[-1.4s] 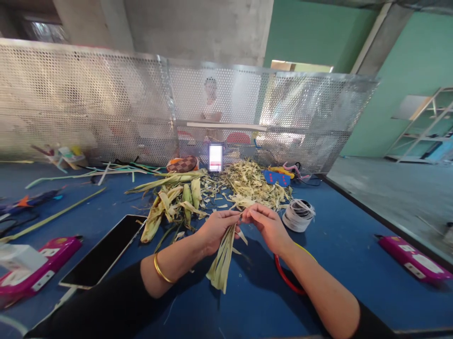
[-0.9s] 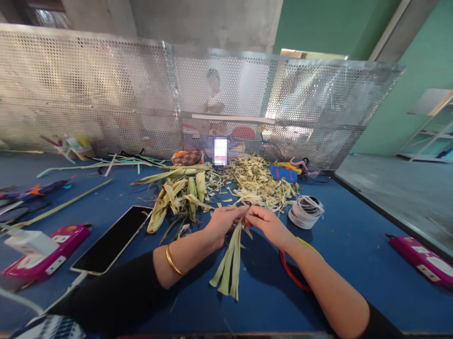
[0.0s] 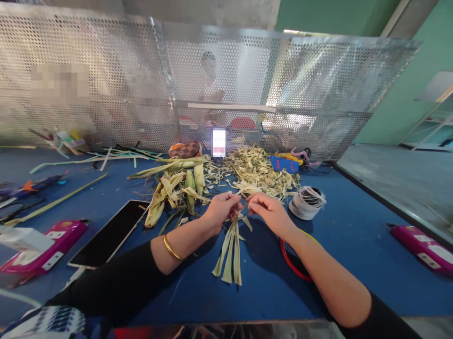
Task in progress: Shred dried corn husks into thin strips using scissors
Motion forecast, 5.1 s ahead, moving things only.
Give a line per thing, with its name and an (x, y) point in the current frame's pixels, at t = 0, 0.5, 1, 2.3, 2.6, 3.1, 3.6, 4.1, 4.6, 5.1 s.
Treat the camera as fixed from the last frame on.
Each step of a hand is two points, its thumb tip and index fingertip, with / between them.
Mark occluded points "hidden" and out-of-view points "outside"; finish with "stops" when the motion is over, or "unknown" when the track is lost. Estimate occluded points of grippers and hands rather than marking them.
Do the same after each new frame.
bundle of corn husk strips: (231, 243) (233, 250) (232, 248) (236, 248) (224, 234) (220, 241) (222, 245) (231, 230) (247, 239) (245, 251)
left hand: (243, 197)/(240, 204) (255, 213)/(250, 219) (250, 208)/(249, 213) (251, 210)/(247, 210) (247, 208)/(246, 207) (241, 207)/(246, 207) (244, 204)/(247, 208) (236, 202)/(235, 208) (238, 200)/(235, 202) (241, 200)/(238, 206)
right hand: (250, 205)/(251, 212) (248, 204)/(248, 209) (255, 199)/(254, 204) (245, 210)/(244, 206) (246, 210)/(249, 208) (247, 209)/(247, 207) (246, 210)/(245, 210) (257, 201)/(257, 203) (258, 197)/(260, 202) (245, 207)/(247, 209)

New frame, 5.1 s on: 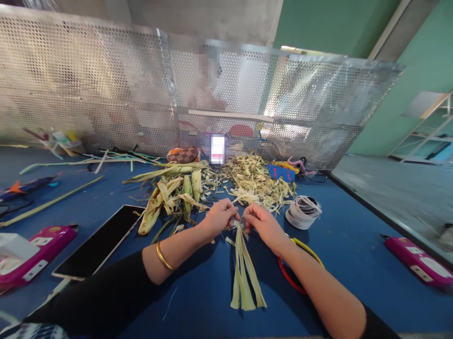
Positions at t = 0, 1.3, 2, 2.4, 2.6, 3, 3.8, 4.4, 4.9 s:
bundle of corn husk strips: (242, 262) (218, 239) (210, 215) (204, 199) (206, 192) (214, 195) (211, 210) (242, 221) (275, 204)
red and yellow scissors: (289, 258) (289, 258) (287, 242) (247, 207) (249, 213) (253, 217) (263, 212) (265, 232) (265, 232)
left hand: (238, 208)/(236, 214) (249, 208)/(240, 212) (237, 183)/(236, 186) (220, 171)/(221, 175) (218, 172)/(219, 175) (225, 178)/(226, 181) (233, 179)/(232, 183) (241, 183)/(245, 182) (245, 186)/(248, 187)
right hand: (243, 215)/(244, 217) (254, 235)/(250, 235) (282, 247)/(277, 225) (260, 195)/(241, 205) (261, 195)/(236, 207) (260, 196)/(234, 212) (247, 206)/(251, 210) (249, 208)/(234, 198) (263, 199)/(253, 198)

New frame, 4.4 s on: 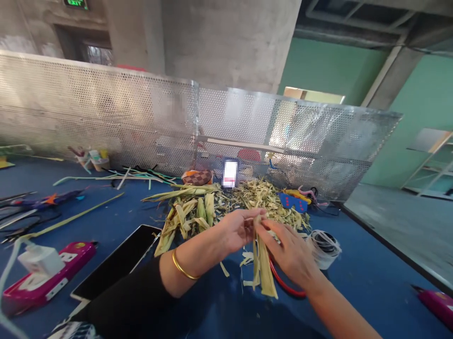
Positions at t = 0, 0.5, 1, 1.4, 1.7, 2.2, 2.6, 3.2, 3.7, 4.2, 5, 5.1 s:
bundle of corn husk strips: (262, 252) (295, 237) (290, 218) (290, 218) (283, 219) (258, 226) (268, 228) (272, 235) (269, 237) (266, 238) (271, 237) (272, 238)
left hand: (260, 212)/(264, 211) (263, 216)/(266, 216) (281, 238)/(278, 245) (282, 242)/(279, 253) (276, 237)/(279, 248) (257, 219)/(263, 225) (269, 227)/(274, 237) (275, 235)/(279, 245) (273, 236)/(277, 244) (270, 234)/(273, 244) (275, 235)/(276, 240) (281, 242)/(281, 249)
right hand: (269, 239)/(254, 227) (283, 231)/(273, 229) (279, 227)/(276, 233) (281, 224)/(279, 228) (286, 220)/(287, 225) (265, 255)/(259, 259) (279, 230)/(272, 228) (276, 228)/(276, 235) (275, 227)/(277, 238) (272, 230)/(274, 240) (278, 232)/(274, 225) (275, 231)/(273, 232)

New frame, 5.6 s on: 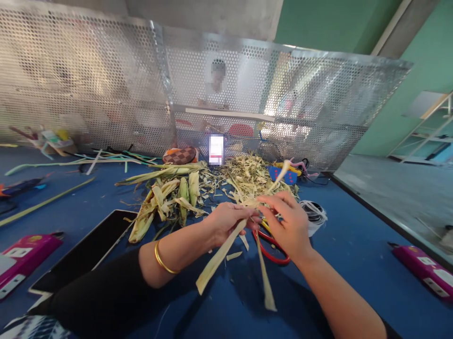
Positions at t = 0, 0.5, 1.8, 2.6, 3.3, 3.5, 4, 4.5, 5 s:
bundle of corn husk strips: (253, 213) (246, 209) (243, 205) (257, 208) (258, 209) (260, 211) (260, 207) stops
left hand: (255, 212)/(258, 218) (251, 210)/(255, 216) (250, 206)/(255, 206) (255, 207)/(260, 210) (255, 215)/(256, 223) (258, 217)/(256, 226) (261, 212)/(255, 220) (261, 212)/(257, 212) (260, 217)/(258, 212)
right hand: (258, 209)/(251, 205) (252, 215)/(245, 205) (242, 225)/(231, 223) (255, 206)/(263, 215) (261, 207)/(254, 210) (259, 207)/(256, 215) (258, 207)/(257, 218) stops

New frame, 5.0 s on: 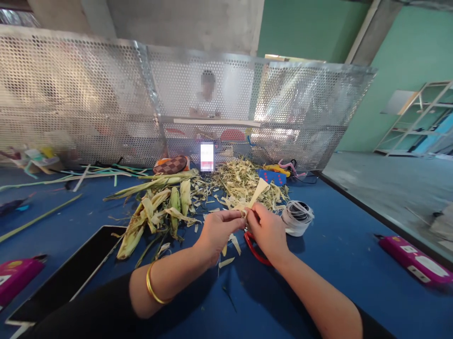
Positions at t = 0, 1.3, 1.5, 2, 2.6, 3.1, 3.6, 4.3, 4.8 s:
bundle of corn husk strips: (248, 209) (244, 216) (243, 214) (238, 211) (239, 211) (241, 214) (242, 215) (244, 222) (244, 225)
left hand: (248, 221)/(247, 216) (241, 220)/(240, 217) (241, 216)/(236, 213) (235, 211)/(232, 207) (235, 210)/(234, 206) (240, 212)/(237, 208) (242, 216)/(239, 211) (245, 224)/(244, 216) (243, 225)/(243, 216)
right hand: (248, 210)/(250, 221) (248, 208)/(244, 210) (248, 208)/(250, 219) (248, 209)/(254, 221) (250, 214)/(257, 224) (248, 216)/(248, 218) (249, 213)/(245, 216) (245, 216)/(244, 213) (247, 217)/(250, 226)

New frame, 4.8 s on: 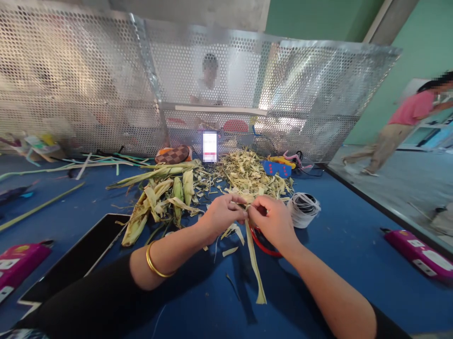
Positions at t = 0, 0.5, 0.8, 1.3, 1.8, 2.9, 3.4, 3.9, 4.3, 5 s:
bundle of corn husk strips: (248, 217) (248, 220) (246, 218) (249, 220) (252, 225) (249, 215) (248, 207) (249, 209) (251, 225) (246, 214)
left hand: (248, 216)/(247, 207) (249, 221)/(247, 217) (245, 219)/(245, 211) (248, 222)/(245, 213) (252, 230)/(253, 226) (255, 219)/(247, 220) (251, 211)/(245, 209) (253, 215)/(251, 213) (257, 230)/(255, 230) (247, 203)/(243, 205)
right hand: (251, 209)/(254, 217) (251, 212)/(254, 216) (251, 212)/(253, 215) (249, 211)/(252, 219) (249, 210)/(248, 215) (253, 203)/(246, 201) (252, 204)/(258, 216) (250, 202)/(248, 211) (246, 212)/(251, 218) (248, 220)/(243, 211)

